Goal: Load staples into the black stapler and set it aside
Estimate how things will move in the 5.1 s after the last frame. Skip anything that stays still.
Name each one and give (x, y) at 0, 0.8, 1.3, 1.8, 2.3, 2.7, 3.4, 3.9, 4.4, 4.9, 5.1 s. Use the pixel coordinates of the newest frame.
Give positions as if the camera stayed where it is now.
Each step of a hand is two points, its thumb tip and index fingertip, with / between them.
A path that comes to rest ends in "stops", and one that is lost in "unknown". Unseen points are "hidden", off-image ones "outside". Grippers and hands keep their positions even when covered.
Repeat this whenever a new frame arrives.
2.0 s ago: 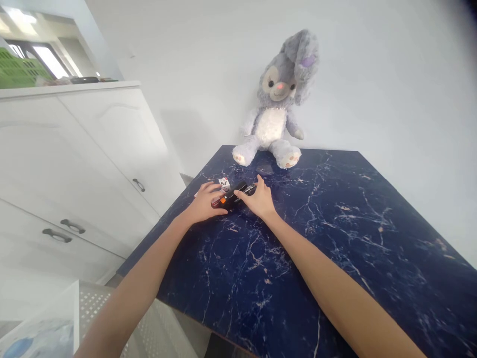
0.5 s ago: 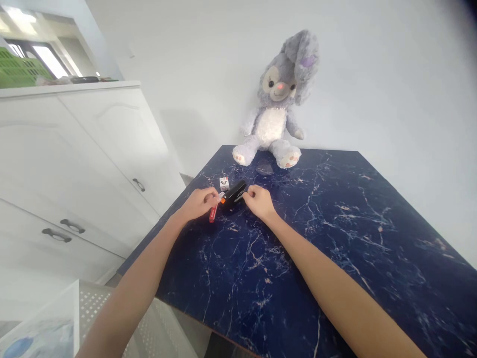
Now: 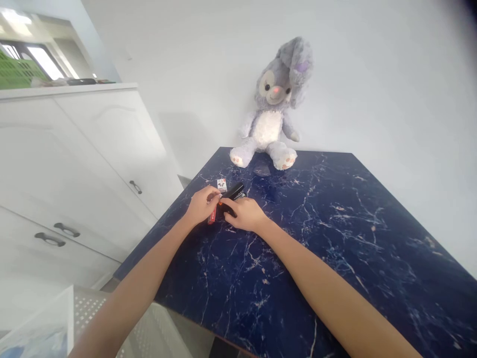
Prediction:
black stapler: (233, 194) (233, 193) (238, 189) (238, 190) (238, 187) (239, 189) (239, 191) (241, 195) (248, 202) (290, 259) (298, 249)
red and white staple box: (213, 214) (209, 222) (209, 222) (215, 211) (217, 207) (217, 207) (219, 206) (221, 205) (236, 221) (258, 246) (264, 237)
red and white staple box: hidden (215, 200) (217, 197) (216, 196) (216, 196) (216, 196) hidden hidden hidden (281, 244) (297, 237)
red and white staple box: hidden hidden hidden (195, 195) (201, 198) (202, 206) hidden hidden hidden hidden (276, 216)
small white box with printed picture: (222, 185) (222, 185) (222, 185) (222, 185) (222, 185) (222, 185) (222, 185) (222, 185) (225, 182) (275, 220) (284, 215)
left hand: (219, 196)/(220, 196) (217, 205)/(218, 197) (216, 213)/(211, 210) (219, 218)/(218, 214) (200, 201)/(208, 195) (207, 214)/(212, 199) (227, 208)/(228, 193) (220, 197)/(221, 189) (227, 195)/(232, 188) (266, 222)/(277, 209) (273, 246)/(279, 229)
right hand: (227, 213)/(221, 201) (224, 208)/(224, 201) (231, 204)/(230, 202) (231, 203)/(230, 202) (230, 203)/(229, 201) (230, 203)/(230, 201) (250, 192)/(249, 179) (249, 196)/(247, 192) (253, 207)/(257, 203) (297, 259)/(304, 255) (297, 255)/(310, 254)

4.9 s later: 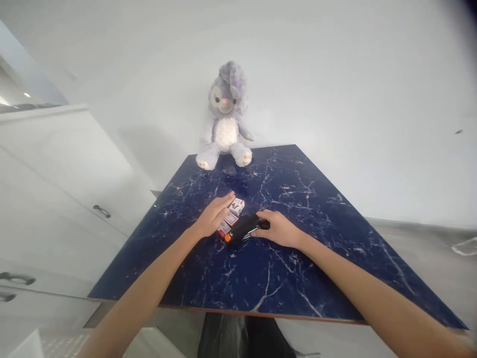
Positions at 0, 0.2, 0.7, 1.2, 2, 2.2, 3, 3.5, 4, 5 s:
black stapler: (242, 230) (248, 220) (252, 211) (250, 215) stops
red and white staple box: (224, 230) (226, 221) (223, 219) (220, 217) (249, 221) (248, 219) (239, 216) (235, 212) stops
red and white staple box: (230, 219) (234, 211) (237, 203) stops
silver strip of staples: hidden hidden hidden hidden hidden hidden hidden hidden (256, 210) (272, 202)
left hand: (227, 210)/(236, 198) (234, 226)/(238, 213) (231, 226)/(233, 219) (214, 217)/(222, 208) (237, 225)/(244, 214) (238, 220)/(241, 215) (232, 211)/(230, 212) (228, 207)/(228, 207) stops
right hand: (253, 232)/(259, 228) (254, 229)/(263, 225) (263, 227)/(258, 214) (277, 222)/(272, 217) (261, 228)/(254, 218) (259, 227)/(252, 213) (263, 220)/(260, 218) (263, 222)/(256, 219) (264, 222)/(252, 215) (272, 205)/(275, 206)

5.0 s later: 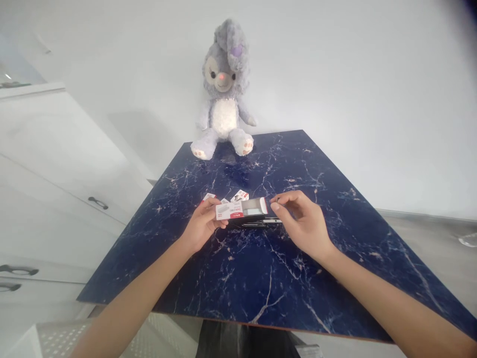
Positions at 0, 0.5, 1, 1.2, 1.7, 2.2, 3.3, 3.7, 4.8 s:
black stapler: (247, 221) (247, 221) (247, 221) (247, 221) (250, 218) (250, 218) (250, 218) (248, 218) (261, 215)
red and white staple box: (230, 211) (241, 218) (244, 222) (251, 239) (257, 247) stops
silver strip of staples: (274, 201) (270, 212) (266, 220) (281, 193) (273, 206) (272, 217) (273, 219) (270, 220) hidden
left hand: (222, 209)/(221, 207) (226, 225)/(232, 211) (232, 239)/(234, 216) (241, 254)/(244, 232) (225, 216)/(225, 218) (229, 218)/(229, 219) (229, 222)/(232, 209) (234, 227)/(236, 208) (233, 218)/(227, 196)
right hand: (275, 206)/(278, 206) (268, 213)/(267, 215) (263, 221)/(259, 216) (280, 195)/(276, 191) (272, 209)/(267, 206) (271, 222)/(265, 218) (283, 223)/(276, 212) (284, 228)/(288, 237) (276, 220)/(270, 217)

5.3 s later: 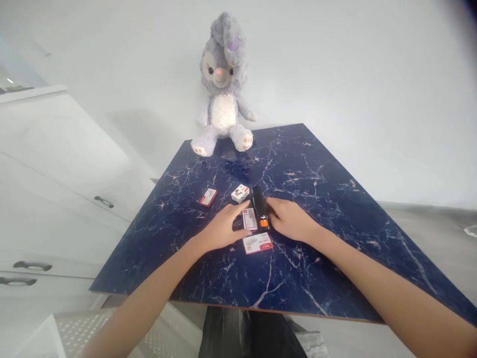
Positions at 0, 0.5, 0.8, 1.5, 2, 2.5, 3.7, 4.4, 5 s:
red and white staple box: (258, 243) (258, 249) (261, 255) (245, 223) (249, 217) (249, 216) hidden hidden hidden
red and white staple box: (208, 197) (208, 197) (208, 197) (208, 197) (208, 197) (211, 195) (248, 214) stops
left hand: (248, 232)/(249, 202) (255, 271)/(255, 253) (257, 276)/(258, 263) (250, 237)/(249, 220) (254, 232)/(253, 207) (218, 194)/(218, 185) (249, 229)/(252, 202) (241, 198)/(245, 196) (249, 238)/(240, 186)

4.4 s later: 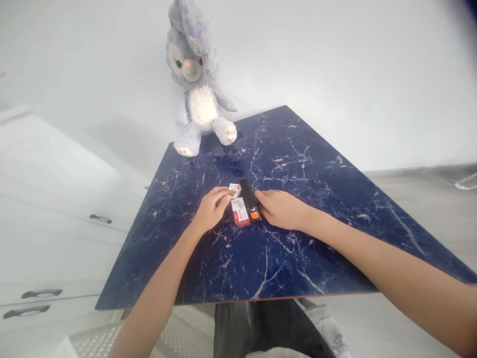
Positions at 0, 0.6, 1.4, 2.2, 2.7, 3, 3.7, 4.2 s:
black stapler: (250, 201) (250, 201) (317, 150) (322, 154) stops
red and white staple box: (239, 211) (240, 213) (307, 163) stops
small white box with printed picture: (234, 190) (236, 195) (301, 151) stops
left hand: (229, 195)/(235, 191) (243, 232)/(227, 182) (316, 175)/(301, 138) (226, 198)/(226, 193) (232, 196)/(236, 192) (233, 204)/(234, 191) (222, 193)/(216, 180) (233, 203)/(231, 192)
right hand: (263, 206)/(259, 204) (261, 203)/(259, 204) (324, 142)/(314, 148) (262, 189)/(276, 197) (258, 190)/(270, 196) (257, 189)/(269, 196) (251, 192)/(249, 176) (251, 196)/(249, 189)

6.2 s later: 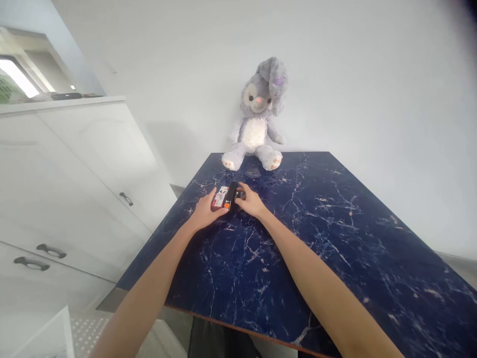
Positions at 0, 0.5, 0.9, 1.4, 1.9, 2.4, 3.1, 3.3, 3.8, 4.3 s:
black stapler: (231, 196) (229, 200) (229, 200) (228, 201) (228, 201) (231, 202) (233, 207) stops
red and white staple box: (218, 202) (211, 195) (211, 195) (209, 196) (205, 189) (201, 185) (223, 198) stops
left hand: (226, 209)/(215, 189) (213, 200)/(208, 186) (213, 200)/(208, 188) (209, 198)/(207, 193) (202, 190)/(202, 188) (196, 190)/(198, 181) (217, 201)/(218, 196) (218, 203)/(222, 198) (221, 201)/(221, 197) (222, 203)/(221, 197)
right hand: (237, 201)/(237, 183) (243, 201)/(239, 197) (256, 193)/(250, 189) (248, 199)/(243, 198) (252, 198)/(248, 197) (257, 193)/(255, 192) (244, 192)/(240, 191) (241, 194)/(237, 197) (242, 194)/(239, 192) (238, 199)/(234, 186)

